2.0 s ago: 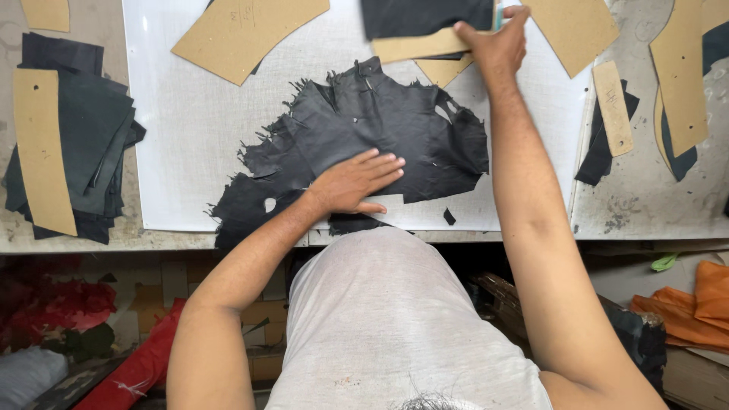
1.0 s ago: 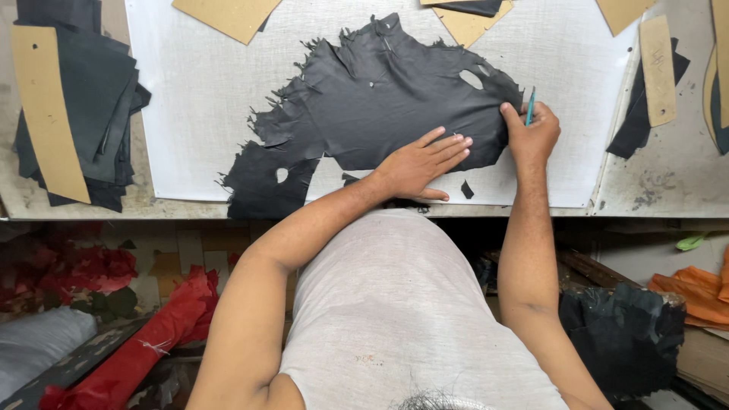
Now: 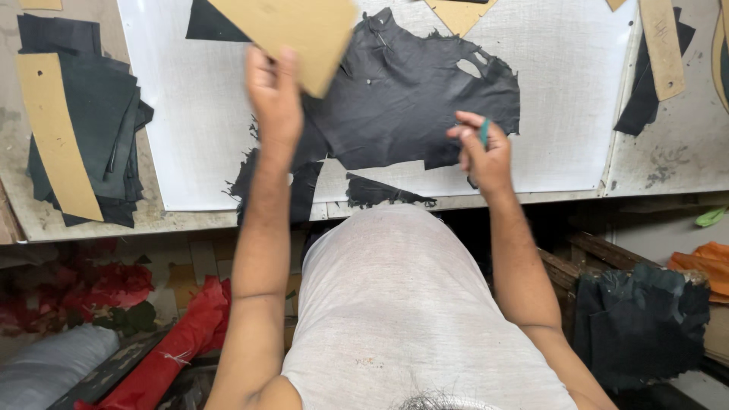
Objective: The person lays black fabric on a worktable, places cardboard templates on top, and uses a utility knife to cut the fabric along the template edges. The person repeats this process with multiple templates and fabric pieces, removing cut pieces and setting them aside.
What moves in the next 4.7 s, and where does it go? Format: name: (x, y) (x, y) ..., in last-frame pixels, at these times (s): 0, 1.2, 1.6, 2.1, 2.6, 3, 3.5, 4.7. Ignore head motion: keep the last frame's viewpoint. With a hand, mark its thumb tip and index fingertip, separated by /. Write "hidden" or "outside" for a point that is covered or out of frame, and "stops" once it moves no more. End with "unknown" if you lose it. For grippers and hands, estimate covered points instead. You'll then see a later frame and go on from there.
teal utility knife: (484, 133) (475, 163) (483, 167) (483, 163) (355, 98) (286, 109) (319, 68) (468, 181)
wide pointed cardboard template: (296, 32) (388, 123) (391, 126) (387, 126) (363, 133) (387, 137) stops
left hand: (286, 54)/(287, 59) (328, 142)/(321, 125) (328, 145)/(322, 128) (327, 145)/(320, 128) (355, 162)/(341, 132) (357, 164)/(338, 137) (358, 165)/(338, 136) (378, 171)/(353, 145)
right hand: (472, 131)/(470, 116) (461, 162)/(466, 147) (464, 159)/(469, 149) (461, 158)/(466, 147) (368, 113)/(358, 93) (300, 115)/(281, 108) (337, 74)/(315, 71) (468, 194)/(465, 177)

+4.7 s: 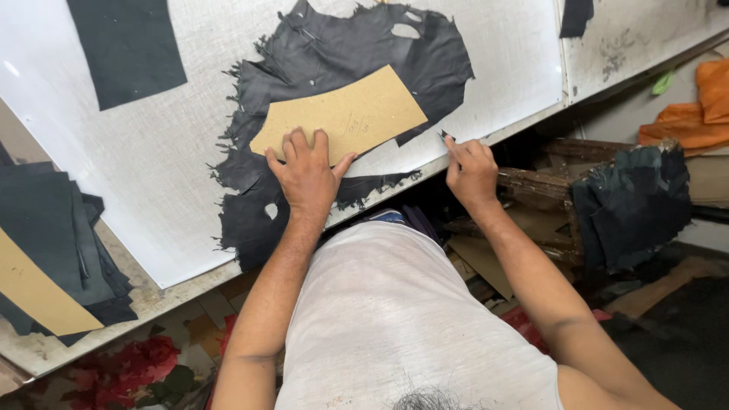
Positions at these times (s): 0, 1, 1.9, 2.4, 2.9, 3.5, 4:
teal utility knife: (447, 139) (361, 157) (252, 131) (214, 69) (407, 43) (322, 66) (457, 120)
ragged black fabric with holes: (336, 63) (336, 63) (222, 104) (176, 126) (277, 69) (274, 77) (277, 99)
small black fabric offcut: hidden hidden hidden hidden hidden (400, 93) (434, 105)
left hand: (353, 159)/(319, 140) (335, 109)/(379, 81) (223, 152)/(214, 162) (209, 156)/(204, 164) (245, 95)/(211, 83) (248, 68)/(241, 71) (250, 120)/(230, 100)
right hand: (451, 152)/(443, 136) (381, 161)/(359, 150) (271, 129)/(251, 127) (251, 71)/(221, 67) (414, 58)/(403, 32) (346, 47)/(326, 56) (449, 123)/(457, 116)

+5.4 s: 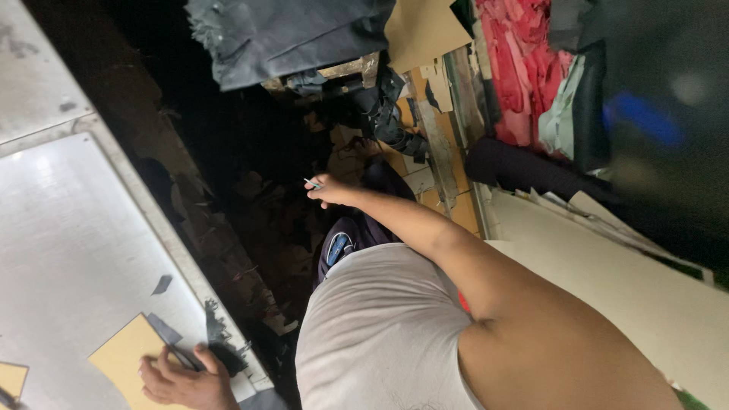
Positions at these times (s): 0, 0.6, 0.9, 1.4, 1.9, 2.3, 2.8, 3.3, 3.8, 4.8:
teal utility knife: (312, 183) (397, 188) (333, 187) (133, 229) (74, 259) (44, 313) (13, 258) (27, 365) (75, 406) outside
wide pointed cardboard template: (137, 364) (81, 338) (76, 346) (84, 401) outside hidden hidden hidden hidden hidden
dark green-black fabric panel: outside outside outside outside outside outside outside (79, 393) (72, 405) outside
curved black fabric panel: hidden (58, 359) (58, 359) (58, 359) (58, 359) (75, 388) (30, 333) outside (47, 408) outside
left hand: (196, 341)/(166, 351) (154, 314)/(121, 307) (144, 323)/(106, 318) (121, 360)/(61, 378) outside outside outside outside outside outside
right hand: (305, 190)/(303, 181) (383, 190)/(381, 190) (323, 200)/(319, 197) (114, 243)/(107, 238) (68, 258)/(50, 261) (47, 325)/(60, 309) (18, 278)/(29, 262) (31, 400)/(15, 377) outside outside

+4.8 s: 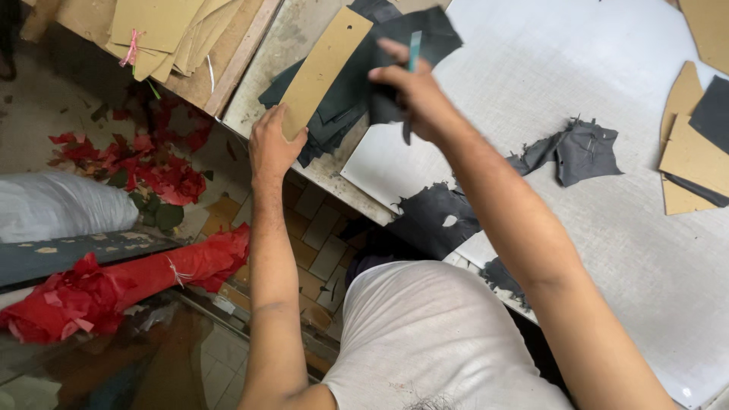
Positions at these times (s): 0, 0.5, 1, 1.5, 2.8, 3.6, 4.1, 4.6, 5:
teal utility knife: (412, 63) (496, 147) (681, 277) outside outside (618, 227) (618, 244) (533, 179) (629, 217)
ragged black fabric with holes: (507, 177) (493, 197) (526, 242) (594, 255) (546, 214) (536, 237) stops
dark green-black fabric panel: (410, 63) (390, 63) stops
narrow cardboard strip template: outside outside outside outside outside (523, 209) (519, 201) (525, 210) (525, 210)
long curved cardboard template: (322, 72) (337, 48) (483, 80) stops
left hand: (302, 131)/(283, 106) (322, 128)/(311, 108) (472, 231)/(466, 211) (578, 216)/(598, 185) (505, 172)/(510, 151) (522, 208)/(533, 198) (529, 250)/(541, 208) (525, 251)/(533, 211) (535, 242)/(535, 207)
right hand: (378, 74)/(379, 42) (482, 155)/(469, 137) (644, 263)/(647, 257) outside outside (601, 221)/(614, 206) (604, 239)/(608, 236) (541, 192)/(534, 173) (646, 229)/(633, 211)

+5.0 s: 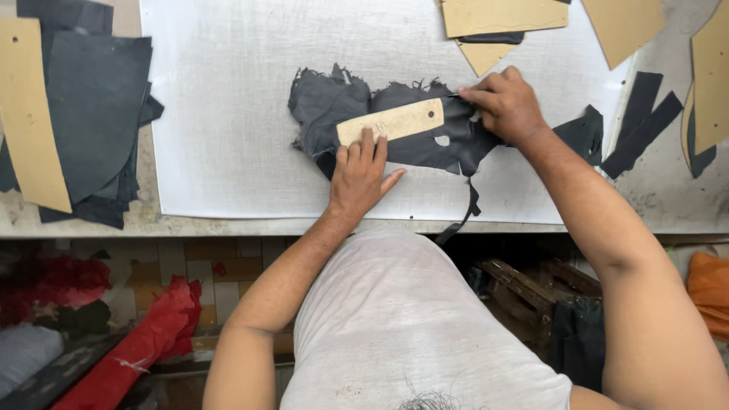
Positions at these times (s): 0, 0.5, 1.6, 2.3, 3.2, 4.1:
teal utility knife: (458, 93) (392, 124) (493, 100) (497, 141) outside (723, 112)
ragged black fabric with holes: (404, 148) (404, 148) (404, 148) (404, 148) (389, 138) (443, 235)
narrow cardboard strip template: (391, 122) (391, 122) (391, 122) (411, 102) outside outside
left hand: (400, 168)/(379, 137) (416, 96)/(453, 85) (398, 98)/(441, 89) (418, 118)/(429, 77) (480, 156)/(496, 129) (502, 262)/(514, 252)
right hand: (478, 94)/(456, 86) (389, 129)/(391, 112) (500, 104)/(490, 93) (492, 154)/(496, 136) outside (502, 171)/(522, 143)

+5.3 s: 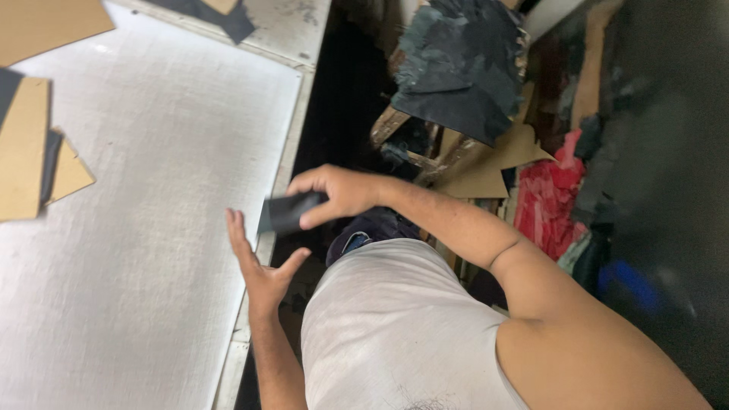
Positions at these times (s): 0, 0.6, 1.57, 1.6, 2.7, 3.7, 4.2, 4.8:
large pointed black fabric: (290, 213) (138, 252) (6, 327) (19, 318) (144, 238) (146, 259) (139, 262) (138, 273)
left hand: (303, 252)/(243, 219) (150, 322)/(134, 318) outside outside (191, 260)/(112, 267) (181, 205)/(117, 212) (213, 246)/(146, 231) (89, 357)/(29, 386)
right hand: (307, 225)/(288, 207) (165, 228)/(148, 225) (114, 171)/(102, 187) (129, 166)/(111, 188) (202, 139)/(191, 152) (196, 140)/(183, 149) (191, 139)/(170, 128) (173, 153)/(159, 115)

